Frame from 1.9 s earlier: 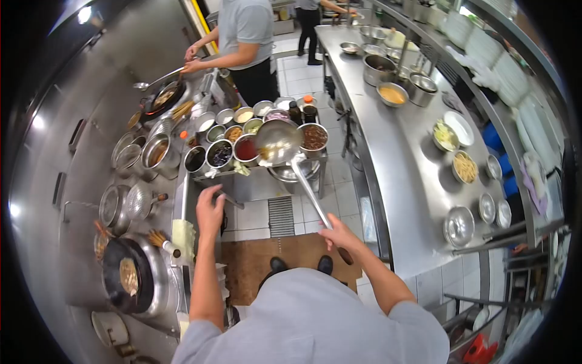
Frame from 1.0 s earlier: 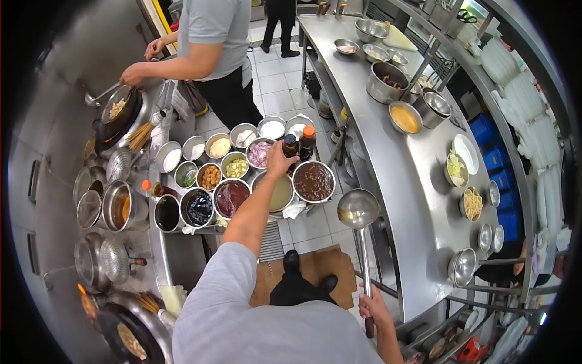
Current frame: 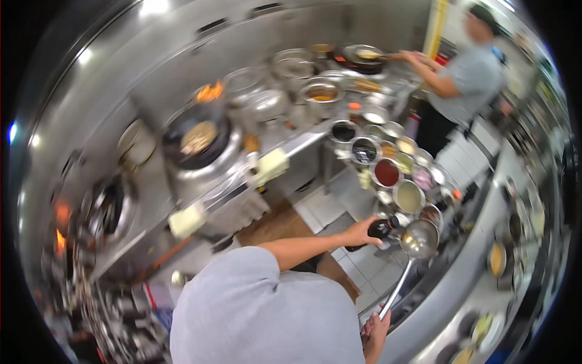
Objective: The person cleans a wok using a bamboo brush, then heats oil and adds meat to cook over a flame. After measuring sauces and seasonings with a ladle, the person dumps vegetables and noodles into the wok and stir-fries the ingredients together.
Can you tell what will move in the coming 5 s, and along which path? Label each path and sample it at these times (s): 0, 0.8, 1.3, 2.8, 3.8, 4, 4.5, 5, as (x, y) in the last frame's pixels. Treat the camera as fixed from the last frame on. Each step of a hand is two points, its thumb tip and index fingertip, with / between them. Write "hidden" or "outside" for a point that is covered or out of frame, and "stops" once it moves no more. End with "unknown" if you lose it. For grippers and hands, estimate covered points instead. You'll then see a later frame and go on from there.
long-handled steel ladle: (410, 263) (317, 195) (291, 164) (374, 237) (444, 257) (448, 251) (449, 258) (454, 272)
dark sauce bottle with dark blue cap: (380, 229) (275, 172) (264, 148) (354, 183) (437, 193) stops
sauce bottle with orange cap: (449, 197) (449, 197) (449, 197) (449, 197) (449, 197) (449, 197) (449, 202) (491, 182)
left hand: (381, 242)/(380, 219) (282, 179)/(276, 161) (265, 156)/(262, 142) (367, 189)/(362, 171) (440, 201)/(442, 185) (448, 191)/(452, 171) (453, 210)/(451, 194) (496, 193)/(495, 172)
right hand: (375, 311)/(380, 304) (312, 247)/(317, 241) (288, 212)/(290, 210) (360, 294)/(357, 284) (409, 286)/(411, 284) (418, 279)/(418, 276) (415, 282)/(417, 280) (414, 298)/(417, 294)

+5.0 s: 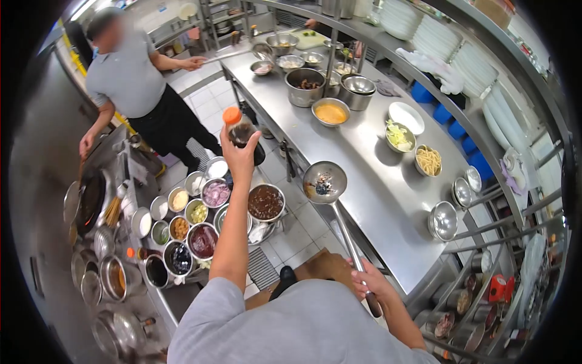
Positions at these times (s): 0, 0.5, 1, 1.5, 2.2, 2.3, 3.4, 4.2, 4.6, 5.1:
long-handled steel ladle: (336, 209) (342, 262) (329, 304) (334, 294) (340, 223) (333, 215) (250, 135) (163, 205) (161, 237) (165, 233)
sauce bottle with orange cap: (242, 135) (286, 253) (287, 298) (284, 293) (254, 169) (253, 163) (251, 173) stops
left hand: (258, 131)/(232, 120) (301, 263)/(277, 246) (295, 309)/(275, 297) (296, 304)/(271, 292) (268, 169)/(245, 159) (265, 165)/(245, 155) (216, 170)/(218, 171) (168, 215)/(172, 212) (167, 254)/(171, 248) (169, 253)/(173, 246)
right hand: (352, 272)/(348, 261) (379, 296)/(371, 288) (359, 317)/(353, 313) (370, 311)/(362, 308) (371, 276)/(363, 267) (363, 268)/(356, 261) (284, 160)/(277, 163) (200, 182)/(206, 177) (191, 167)/(192, 169) (194, 174)/(194, 175)

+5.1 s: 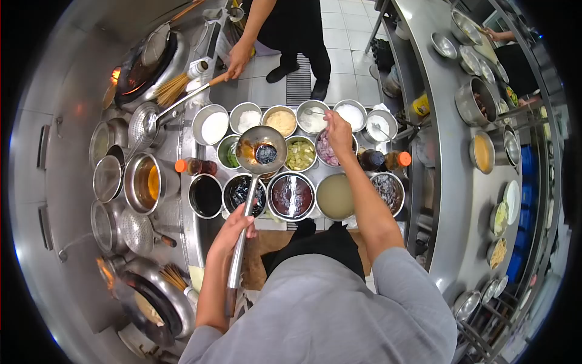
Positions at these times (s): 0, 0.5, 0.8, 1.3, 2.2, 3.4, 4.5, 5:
long-handled steel ladle: (255, 180) (256, 180) (254, 180) (250, 181) (244, 173) (227, 187) stops
small metal seasoning spoon: (317, 113) (318, 121) (319, 118) (317, 123) (284, 135) (289, 117) stops
left hand: (253, 216)/(257, 201) (254, 216)/(256, 201) (253, 214)/(256, 199) (251, 213)/(254, 200) (245, 197)/(251, 185) (231, 217)/(235, 203) (234, 215)/(236, 202) (234, 212)/(236, 199)
right hand: (329, 113)/(326, 112) (330, 113)/(328, 115) (336, 112)/(331, 113) (342, 119)/(335, 119) (305, 136)/(299, 131) (292, 113)/(289, 111) (300, 108)/(298, 110) (314, 110)/(309, 111)

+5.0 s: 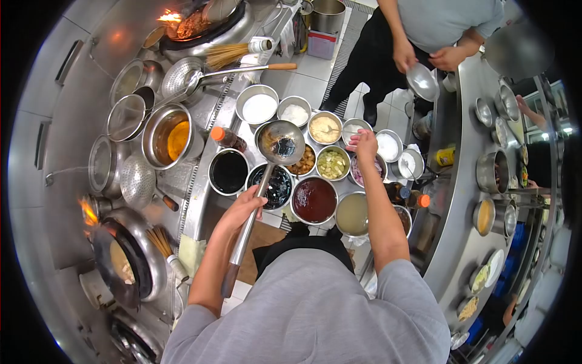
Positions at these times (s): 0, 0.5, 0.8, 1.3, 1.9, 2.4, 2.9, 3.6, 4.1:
long-handled steel ladle: (269, 169) (276, 164) (259, 173) (247, 177) (249, 174) (254, 166) (259, 160) (238, 232) (122, 332)
small metal seasoning spoon: (339, 130) (332, 107) (304, 106) (296, 108) (298, 118) (303, 109) (337, 131) hidden hidden
left hand: (266, 199)/(269, 187) (274, 188)/(278, 178) (257, 203)/(261, 189) (247, 210)/(249, 196) (249, 204)/(252, 191) (254, 186)/(258, 177) (257, 178)/(264, 169) (233, 256)/(244, 239) (136, 310)/(133, 293)
right hand: (363, 129)/(357, 129) (356, 107)/(348, 106) (315, 105)/(312, 103) (306, 103)/(305, 102) (315, 113)/(311, 114) (317, 111)/(310, 105) (343, 139)/(335, 130) (329, 173)/(330, 154) (180, 356)/(173, 343)

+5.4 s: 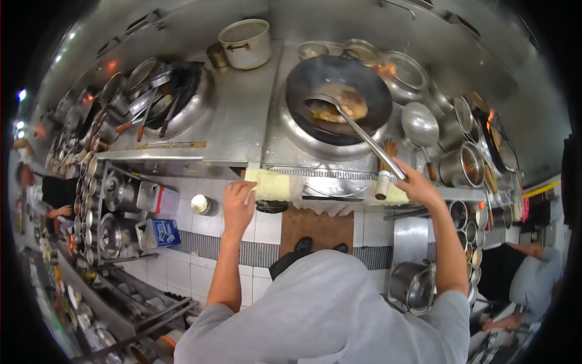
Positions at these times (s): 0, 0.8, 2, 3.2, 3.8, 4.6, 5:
long-handled steel ladle: (346, 116) (355, 103) (378, 111) (422, 171) stops
steel vegetable bowl: outside outside outside outside outside outside (430, 356)
left hand: (253, 191)/(254, 182) (323, 147)/(325, 125) (277, 204)/(275, 190) (376, 238)/(386, 228) (389, 361)/(399, 358) outside (431, 348)/(430, 346)
right hand: (400, 179)/(398, 152) (371, 141)/(372, 134) (397, 169)/(402, 145) (378, 301)/(388, 294) outside outside outside

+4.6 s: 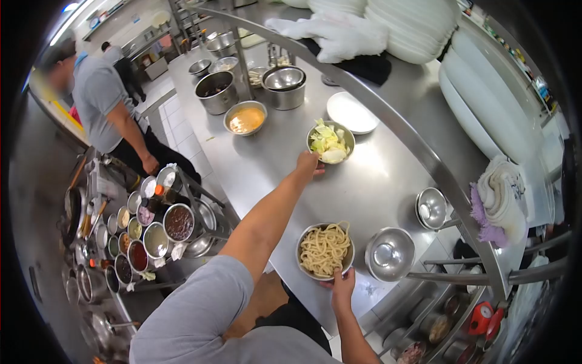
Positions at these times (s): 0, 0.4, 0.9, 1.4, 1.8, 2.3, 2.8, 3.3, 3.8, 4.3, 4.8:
steel noodle bowl: (325, 251) (265, 265) (174, 362) outside outside outside hidden hidden (148, 347) (384, 280) (388, 279)
steel vegetable bowl: (330, 143) (190, 245) outside outside outside hidden hidden hidden (156, 359) (373, 294) (381, 291)
left hand: (317, 151)/(316, 151) (183, 257)/(183, 257) outside outside outside unknown
right hand: (337, 266)/(339, 265) (289, 262)/(295, 262) (167, 350)/(165, 347) outside unknown

